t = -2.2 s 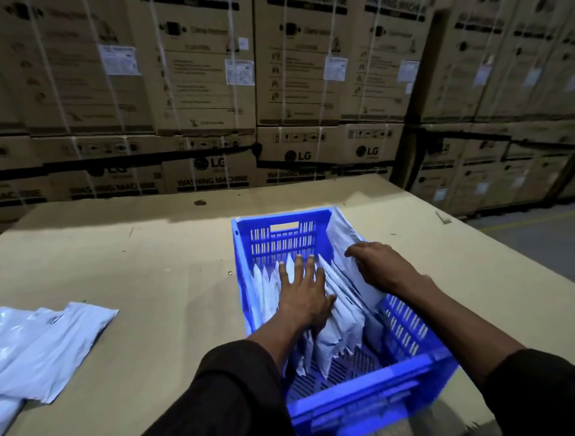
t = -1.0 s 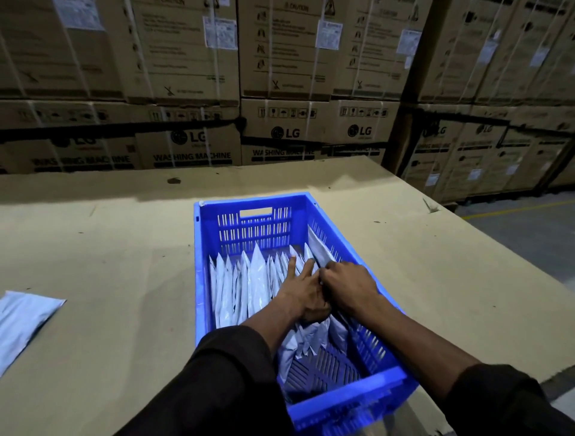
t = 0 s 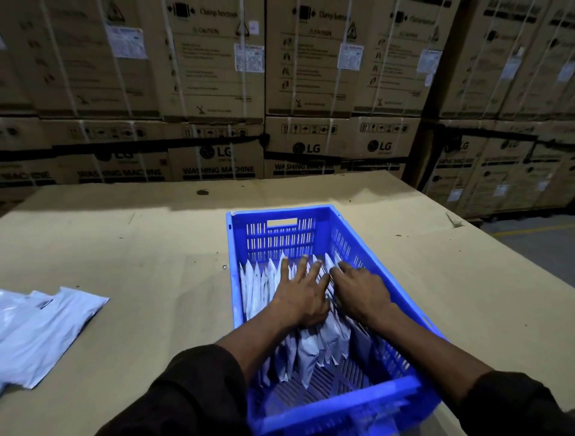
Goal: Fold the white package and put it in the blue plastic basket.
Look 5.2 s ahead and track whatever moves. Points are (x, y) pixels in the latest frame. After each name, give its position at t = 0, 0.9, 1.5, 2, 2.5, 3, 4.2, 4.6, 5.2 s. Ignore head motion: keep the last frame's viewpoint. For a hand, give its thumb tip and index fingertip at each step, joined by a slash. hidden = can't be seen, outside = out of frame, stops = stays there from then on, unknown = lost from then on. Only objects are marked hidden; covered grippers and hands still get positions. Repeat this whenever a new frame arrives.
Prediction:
white plastic mailer package: (54, 338) (54, 338) (93, 329) (122, 347) (125, 351) (124, 350) (123, 421) (112, 427) (114, 428)
left hand: (327, 293)/(326, 267) (90, 362)/(68, 337) (74, 366)/(68, 344) (94, 356)/(100, 354) (98, 351)/(98, 335) (99, 356)/(100, 341) (82, 434)/(91, 408) outside/(90, 405) outside/(85, 413)
right hand: (336, 287)/(336, 273) (88, 322)/(94, 304) (79, 341)/(94, 324) (103, 347)/(115, 348) (107, 343)/(113, 325) (112, 348)/(118, 335) (100, 427)/(112, 404) (94, 428)/(104, 399) outside/(101, 404)

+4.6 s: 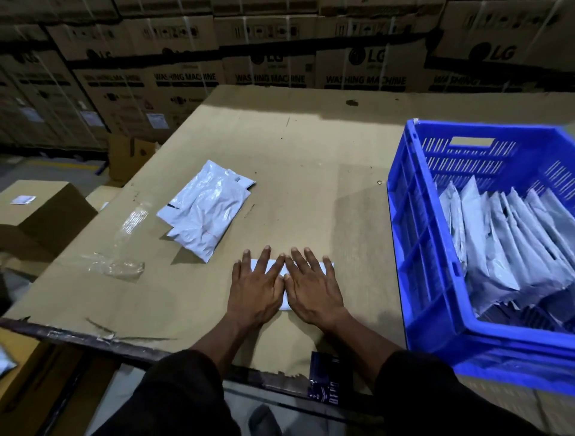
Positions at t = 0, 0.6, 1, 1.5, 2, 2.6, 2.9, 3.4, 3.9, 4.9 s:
white plastic mailer package: (283, 282) (286, 285) (287, 284) (280, 279) (267, 280) (282, 293) (277, 291) (277, 290) (274, 291) (269, 281)
left hand: (278, 279)/(279, 261) (276, 283)/(276, 265) (277, 284)/(277, 264) (263, 305)/(264, 281) (248, 287)/(244, 274) (269, 297)/(267, 276) (266, 296)/(265, 277) (267, 296)/(266, 275) (268, 302)/(267, 277) (248, 297)/(261, 274)
right hand: (290, 277)/(290, 261) (294, 284)/(290, 263) (292, 297)/(292, 269) (299, 301)/(284, 278) (283, 303)/(285, 311) (306, 268)/(291, 275) (276, 289)/(277, 272) (277, 289)/(276, 270) (282, 295)/(278, 270) (293, 325)/(276, 320)

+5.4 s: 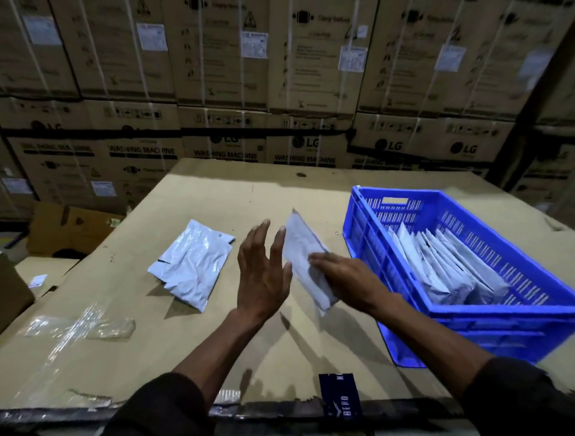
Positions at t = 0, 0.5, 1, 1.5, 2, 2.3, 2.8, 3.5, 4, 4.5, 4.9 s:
white plastic mailer package: (308, 259) (443, 208) (478, 240) (478, 239) (456, 243) (466, 233) (487, 228) (472, 253) (473, 260) hidden hidden
left hand: (285, 263)/(280, 230) (431, 230)/(414, 215) (460, 270)/(451, 254) (458, 269)/(440, 268) (450, 275)/(437, 267) (451, 265)/(433, 264) (480, 270)/(471, 264) (465, 273)/(451, 264) (465, 267)/(455, 251) (380, 220)/(372, 203) (232, 307)/(220, 286)
right hand: (328, 275)/(313, 262) (466, 226)/(450, 209) (496, 248)/(477, 238) (497, 250)/(481, 245) (460, 253)/(456, 250) (481, 244)/(466, 239) (493, 241)/(486, 237) (474, 260)/(468, 259) (470, 267)/(472, 260) (391, 219)/(389, 213) (251, 253)/(247, 244)

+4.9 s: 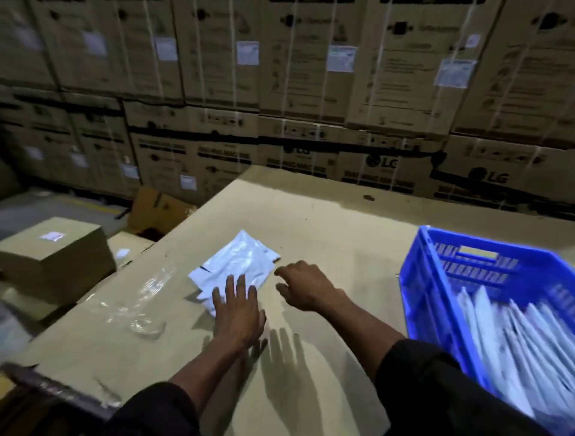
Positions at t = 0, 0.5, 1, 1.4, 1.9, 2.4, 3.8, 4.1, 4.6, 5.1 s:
white plastic mailer package: (237, 274) (264, 315) (288, 345) (285, 347) (284, 349) (282, 345) (295, 345) (290, 346) stops
left hand: (252, 336)/(246, 309) (241, 338)/(253, 315) (278, 348)/(274, 339) (278, 344)/(278, 326) (279, 345)/(278, 330) (271, 351)/(270, 334) (268, 342)/(266, 326) (268, 350)/(266, 330) (270, 350)/(271, 328) (271, 359)/(269, 327)
right hand: (281, 284)/(279, 273) (266, 294)/(270, 293) (291, 338)/(293, 326) (291, 339)/(291, 322) (289, 341)/(290, 325) (286, 354)/(286, 326) (313, 324)/(302, 330) (286, 351)/(285, 329) (286, 351)/(283, 326) (291, 352)/(287, 329)

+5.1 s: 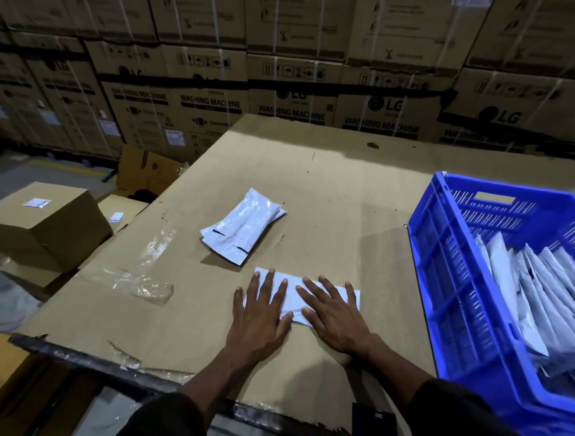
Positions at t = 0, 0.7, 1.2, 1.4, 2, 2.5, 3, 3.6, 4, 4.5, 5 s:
white plastic mailer package: (301, 300) (298, 291) (311, 245) (341, 243) (393, 222) outside outside outside outside outside outside
left hand: (288, 315)/(283, 285) (268, 306)/(278, 286) (279, 312)/(274, 272) (290, 312)/(286, 274) (333, 285)/(330, 258) (527, 253)/(506, 218) outside outside outside outside/(565, 304) outside
right hand: (308, 308)/(301, 286) (316, 322)/(295, 317) (332, 285)/(316, 266) (362, 278)/(334, 251) (410, 259)/(380, 224) outside/(568, 238) outside outside outside outside outside

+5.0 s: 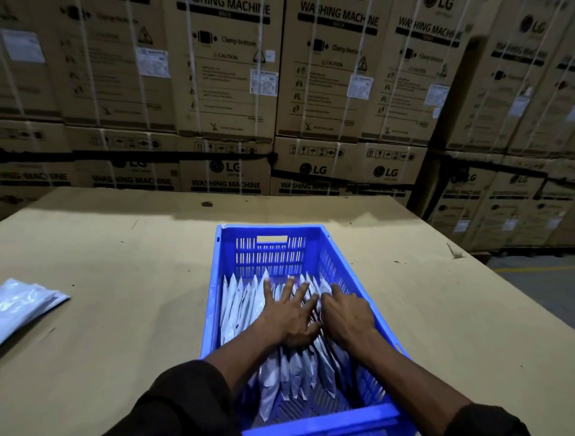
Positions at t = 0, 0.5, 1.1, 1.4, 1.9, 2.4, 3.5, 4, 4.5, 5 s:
white plastic mailer package: (22, 306) (22, 306) (22, 306) (4, 335) (71, 395) (79, 394) (76, 402) (80, 399) stops
left hand: (320, 318)/(315, 287) (175, 279)/(163, 251) outside outside outside/(26, 400) (25, 413)/(34, 399) (31, 409)/(43, 391) (37, 414)/(46, 392) (36, 409)/(46, 387) (35, 408)/(44, 387)
right hand: (326, 309)/(326, 297) (184, 259)/(200, 234) outside outside/(10, 327) (31, 390)/(55, 372) (52, 393)/(61, 377) (50, 402)/(56, 379) (53, 399)/(59, 377) stops

